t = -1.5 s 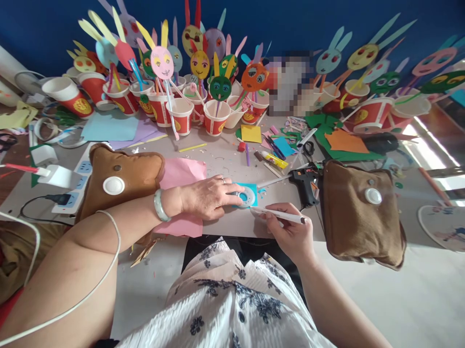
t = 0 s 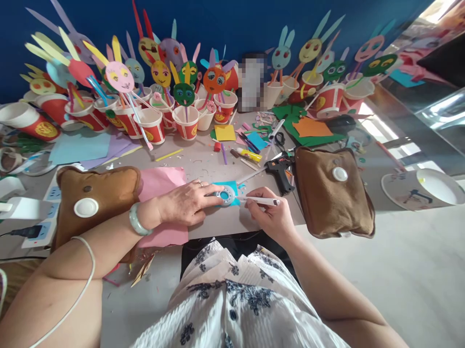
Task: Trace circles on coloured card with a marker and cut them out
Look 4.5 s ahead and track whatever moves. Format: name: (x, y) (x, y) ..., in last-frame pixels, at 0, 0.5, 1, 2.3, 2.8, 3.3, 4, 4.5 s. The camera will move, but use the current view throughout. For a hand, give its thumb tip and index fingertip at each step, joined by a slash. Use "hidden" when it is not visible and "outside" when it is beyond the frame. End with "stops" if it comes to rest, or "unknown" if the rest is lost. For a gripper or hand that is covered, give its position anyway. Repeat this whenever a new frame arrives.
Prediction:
white marker pen: (260, 201) (272, 201) (253, 196) (236, 186) (246, 171) (204, 168) (205, 170) (219, 167)
left hand: (202, 208)/(228, 205) (203, 209)/(223, 205) (206, 210)/(224, 204) (214, 217)/(226, 202) (213, 226)/(229, 203) stops
right hand: (248, 201)/(247, 201) (256, 197)/(251, 192) (239, 189)/(230, 182) (225, 200)/(226, 185) (233, 176)/(228, 179) (196, 175)/(212, 181) (197, 174)/(214, 181) (209, 171)/(219, 179)

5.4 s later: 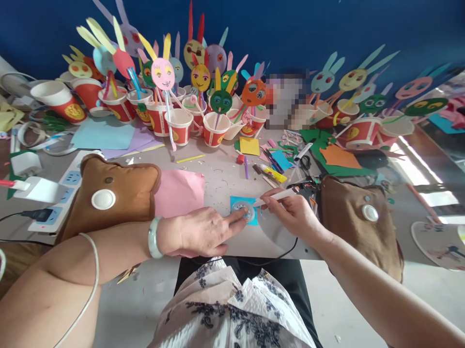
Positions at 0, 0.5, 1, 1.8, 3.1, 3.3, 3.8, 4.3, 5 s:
white marker pen: (278, 196) (285, 222) (268, 208) (301, 197) (262, 168) stops
white tape roll: (244, 212) (244, 211) (246, 214) (273, 203) (234, 181) stops
pink paper sheet: (179, 199) (179, 199) (179, 199) (179, 199) (175, 211) (170, 219) (151, 221) (145, 225) (136, 228)
left hand: (226, 247)/(246, 221) (226, 244)/(245, 222) (230, 232)/(246, 219) (208, 186)/(214, 190) (178, 175)/(191, 179) (165, 176)/(173, 185) (161, 172)/(135, 178) (140, 168)/(119, 173) (107, 164)/(103, 169)
right hand: (264, 196)/(261, 209) (270, 221)/(265, 223) (252, 222)/(251, 208) (273, 205)/(280, 191) (244, 177)/(248, 161) (245, 176)/(248, 162) (245, 176)/(246, 162) (245, 176)/(245, 165) (245, 177)/(245, 166)

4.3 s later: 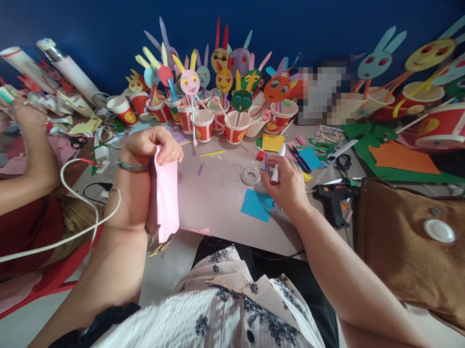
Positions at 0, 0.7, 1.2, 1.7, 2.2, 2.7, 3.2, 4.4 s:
white marker pen: (278, 166) (278, 166) (278, 166) (277, 166) (277, 166) (276, 166) (276, 166) (298, 161)
pink paper sheet: (167, 195) (162, 194) (168, 193) (176, 191) (194, 195) (192, 198) stops
left hand: (167, 155)/(155, 160) (147, 151)/(145, 156) unknown
right hand: (262, 171)/(263, 161) (263, 172)/(263, 162) (262, 173)/(262, 162) (261, 174)/(262, 162) (261, 173)/(262, 164) (260, 173)/(261, 163) (260, 173)/(260, 165) (280, 163)/(282, 155)

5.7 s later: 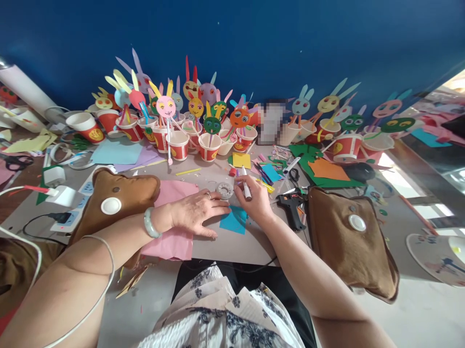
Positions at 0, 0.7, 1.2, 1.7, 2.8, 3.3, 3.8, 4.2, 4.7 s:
white marker pen: (246, 185) (246, 184) (246, 185) (245, 187) (245, 185) (300, 171) (284, 165) (251, 156) (246, 160)
small blue card square: (234, 219) (230, 220) (229, 221) (227, 221) (226, 219) (223, 216) (214, 208) (216, 209) (210, 195)
left hand: (216, 237)/(230, 213) (218, 235)/(227, 211) (216, 236)/(222, 218) (215, 235)/(219, 217) (215, 234)/(214, 217) (214, 228)/(208, 214) (214, 220)/(202, 204) (212, 230)/(207, 216) (215, 218)/(202, 204)
right hand: (236, 186)/(234, 183) (236, 186)/(234, 183) (236, 186)/(233, 183) (235, 187)/(233, 183) (235, 187)/(233, 184) (278, 173)/(291, 162) (269, 174)/(272, 160) (243, 166)/(246, 154) (243, 167)/(244, 157)

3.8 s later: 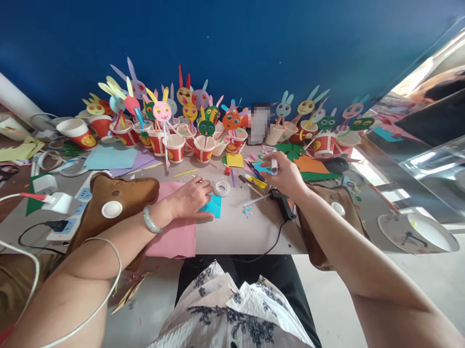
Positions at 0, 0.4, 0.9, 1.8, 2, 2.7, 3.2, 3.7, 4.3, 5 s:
white marker pen: (274, 162) (243, 156) (239, 160) (244, 227) (242, 222) (257, 222) (250, 177) (235, 166) (235, 193) (238, 191)
small blue card square: (213, 206) (215, 206) (209, 194) (200, 182) (197, 183) (200, 187) stops
small yellow card square: (235, 160) (234, 159) (235, 162) (230, 217) (228, 212) (229, 209) (230, 209) (228, 207) (227, 211) (229, 212)
small red cap: (227, 171) (227, 171) (227, 171) (227, 171) (227, 171) (227, 171) (227, 171) (229, 172) (222, 201) (222, 196)
left hand: (214, 217)/(202, 203) (213, 227)/(207, 214) (215, 215)/(202, 203) (217, 211)/(218, 198) (216, 204)/(216, 192) unknown
right hand: (261, 171)/(263, 158) (237, 165)/(239, 154) (237, 167)/(237, 157) (246, 226)/(234, 230) (247, 225)/(234, 225) (248, 224)/(242, 221) (243, 187)/(238, 179) (234, 176)/(227, 172) (224, 203)/(224, 199) (229, 195)/(231, 193)

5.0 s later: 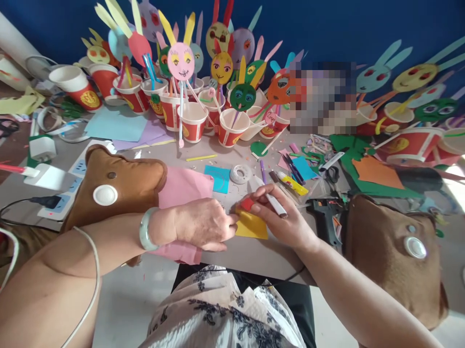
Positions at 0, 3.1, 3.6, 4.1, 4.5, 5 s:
white marker pen: (270, 198) (289, 195) (265, 206) (260, 208) stops
small red cap: (247, 204) (272, 203) (245, 212) (244, 212) (246, 213) (248, 214)
left hand: (227, 245)/(222, 231) (218, 240)/(213, 234) (215, 234)/(216, 233) (215, 237)/(217, 236) (223, 242)/(221, 236) (225, 247)/(224, 235)
right hand: (256, 202)/(259, 198) (268, 204)/(266, 199) (246, 218)/(247, 212) stops

